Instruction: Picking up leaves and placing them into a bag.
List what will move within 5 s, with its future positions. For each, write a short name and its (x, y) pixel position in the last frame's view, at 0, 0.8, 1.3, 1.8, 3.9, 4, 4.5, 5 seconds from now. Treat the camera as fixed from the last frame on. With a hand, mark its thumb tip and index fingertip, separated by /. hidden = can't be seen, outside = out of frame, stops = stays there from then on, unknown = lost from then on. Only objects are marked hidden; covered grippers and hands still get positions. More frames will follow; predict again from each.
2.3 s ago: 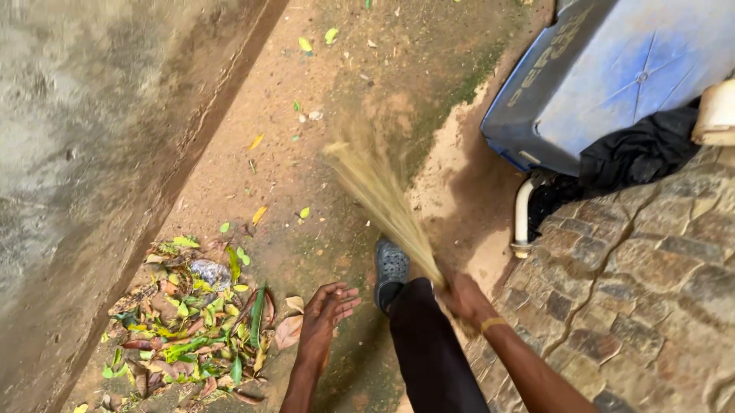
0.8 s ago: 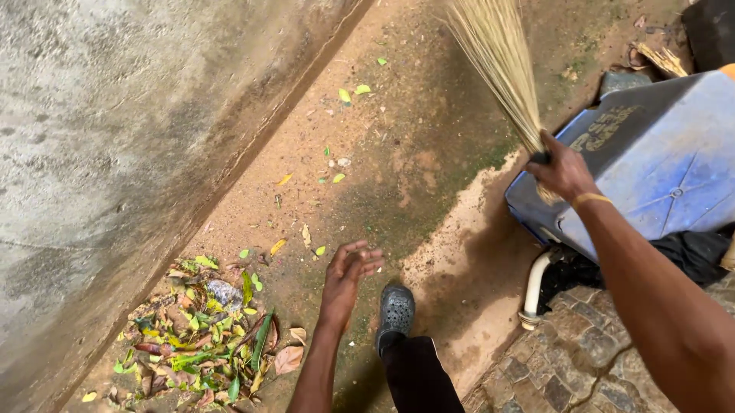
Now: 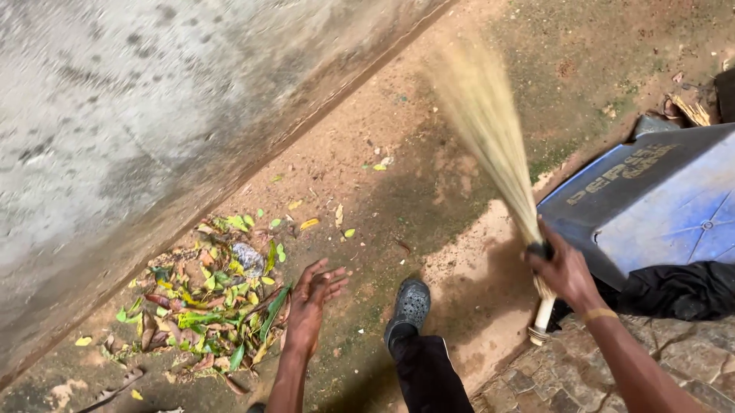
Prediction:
straw hand broom: (503, 172) (416, 244) (316, 230) (414, 261) outside (333, 388) (298, 369) (441, 288)
pile of leaves: (207, 301) (207, 301) (207, 301) (207, 301) (207, 301) (207, 301) (173, 306) (190, 305)
left hand: (325, 274)/(327, 258) (274, 352)/(275, 331) (255, 365)/(256, 344) (251, 381)/(252, 361) outside outside outside outside
right hand: (524, 258)/(538, 221) (462, 334)/(465, 292) (359, 280)/(352, 245) (461, 344)/(463, 302) outside/(406, 406) outside/(372, 386) outside/(374, 380) (477, 376)/(479, 354)

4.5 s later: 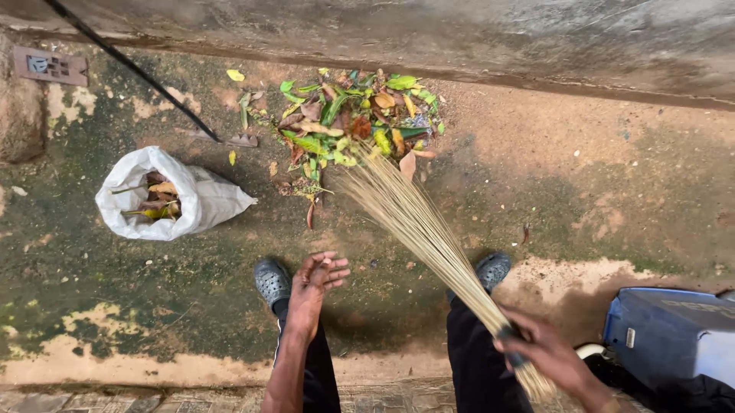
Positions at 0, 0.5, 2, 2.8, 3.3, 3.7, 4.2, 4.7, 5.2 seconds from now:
straw hand broom: (436, 252) (570, 292) (527, 225) (456, 202) (276, 259) (279, 269) (252, 185) (221, 197) (333, 276)
pile of leaves: (350, 124) (359, 141) stops
left hand: (326, 259)/(334, 253) (370, 238)/(376, 233) (452, 246)/(455, 243) (301, 279)/(310, 270) (239, 299)/(248, 288) (225, 308)/(235, 296) (226, 292)/(235, 280) (228, 287)/(237, 275) (211, 281)/(220, 268)
right hand: (495, 341)/(497, 308) (557, 372)/(557, 360) (548, 309)/(555, 270) (476, 281)/(483, 246) (323, 317)/(326, 290) (298, 334)/(307, 314) (265, 227)/(263, 225) (244, 244)/(243, 241) (350, 377)/(368, 335)

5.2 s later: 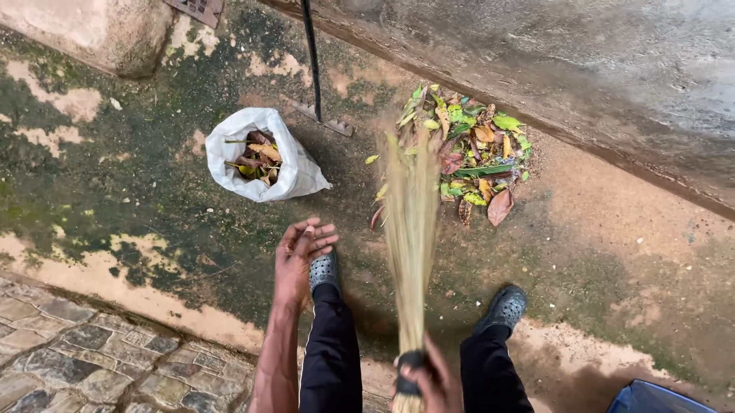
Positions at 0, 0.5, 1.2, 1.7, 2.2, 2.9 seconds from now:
straw hand broom: (410, 264) (465, 272) (316, 245) (180, 195) (150, 170) (222, 159)
black-handled rake: (312, 52) (312, 52) (312, 52) (312, 52) (312, 52) (493, 35)
left hand: (310, 231)/(318, 221) (331, 250)/(340, 242) (318, 267)/(327, 251) (258, 256)/(253, 252) (221, 243)/(190, 240) (277, 247)/(258, 240)
right hand: (410, 364)/(425, 330) (483, 346)/(487, 320) (392, 375)/(388, 306) (288, 303)/(284, 257) outside outside

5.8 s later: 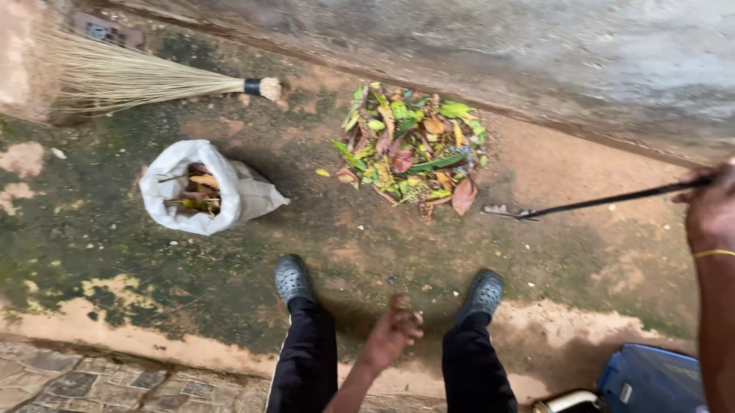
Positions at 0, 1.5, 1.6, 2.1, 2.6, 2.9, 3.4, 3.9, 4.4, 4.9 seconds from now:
black-handled rake: (614, 198) (491, 294) (481, 290) (363, 220) (367, 202) (363, 198) (396, 194) (400, 173) (394, 161) (414, 216)
white sack: (204, 188) (204, 188) (204, 188) (204, 188) (204, 188) (213, 179) (306, 240) (364, 238) (371, 233) (367, 232)
pile of leaves: (411, 143) (411, 143) (411, 143) (411, 143) (411, 143) (411, 143) (411, 143) (411, 143) (411, 143) (402, 159)
left hand: (408, 311)/(410, 294) (448, 277)/(453, 270) (434, 270)/(435, 265) (406, 259)/(406, 245) (221, 234)/(213, 247) (205, 209)/(201, 213) (308, 257)/(301, 254) (374, 231)/(367, 245) (387, 218)/(386, 220) (382, 222)/(374, 223)
right hand: (734, 165)/(722, 169) (567, 329)/(536, 331) (534, 320)/(516, 317) (418, 270)/(416, 248) (411, 244)/(420, 254) (404, 235)/(416, 243) (434, 233)/(447, 247) (441, 212)/(431, 189) (425, 193)/(418, 177) (432, 235)/(425, 220)

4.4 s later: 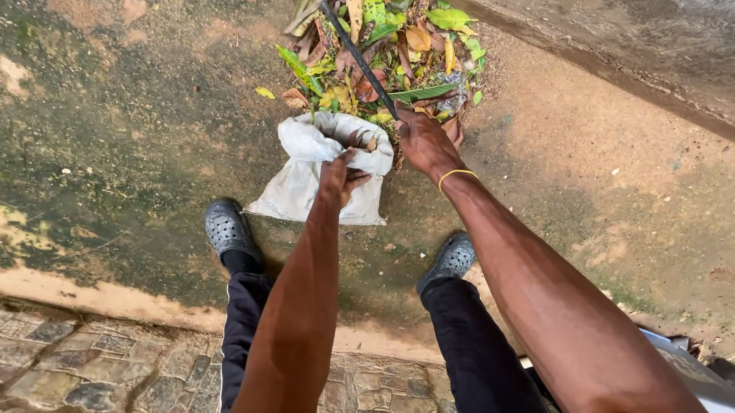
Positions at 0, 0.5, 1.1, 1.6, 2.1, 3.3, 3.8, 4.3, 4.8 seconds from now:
black-handled rake: (367, 71) (382, 159) (394, 221) (377, 213) (350, 241) (402, 227) (403, 222) (395, 222) (394, 213)
white sack: (325, 170) (319, 168) (313, 173) (316, 117) (302, 122) (318, 125) (324, 128) stops
pile of leaves: (385, 57) (377, 69) (371, 72) (406, 79) (425, 100) stops
left hand: (351, 150)/(350, 151) (343, 154)/(335, 153) (338, 161)/(332, 158) (330, 159)/(328, 150) (321, 169)/(299, 160) (328, 169)/(322, 164) (329, 172)/(324, 166) (330, 171)/(329, 169) (332, 172)/(331, 170)
right hand: (404, 127)/(398, 102) (402, 193)/(397, 168) (422, 269)/(414, 244) (431, 318)/(423, 277) (410, 338)/(403, 295) (464, 321)/(476, 356) (442, 273)/(457, 315) (445, 297)/(454, 337) (453, 296)/(466, 338)

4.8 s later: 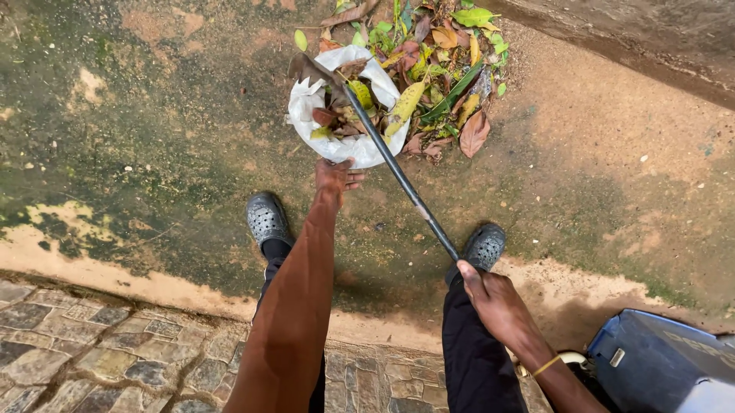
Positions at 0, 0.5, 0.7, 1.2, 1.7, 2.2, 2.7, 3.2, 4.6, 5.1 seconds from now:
black-handled rake: (408, 189) (442, 196) (423, 198) (410, 194) (422, 190) (406, 189) (397, 209) (417, 223) (484, 166) (477, 82)
white sack: (348, 109) (348, 108) (343, 109) (344, 108) (344, 113) (345, 109) (344, 113) (347, 109) (370, 192) (385, 179)
left hand: (351, 160)/(350, 158) (352, 159)/(347, 156) (350, 161)/(347, 156) (349, 164)/(349, 159) (350, 165)/(348, 160) (349, 165)/(348, 162) (350, 167)/(348, 164) (348, 167)/(344, 165) (373, 195)/(357, 199) (394, 173)/(378, 182)
right hand: (463, 264)/(477, 304) (498, 300)/(501, 341) (467, 269)/(475, 303) (441, 239)/(452, 279) (471, 285)/(477, 312) (441, 240)/(456, 279) (440, 268)/(448, 303) (477, 329)/(478, 335) (512, 223)/(509, 216) (505, 153)/(495, 126)

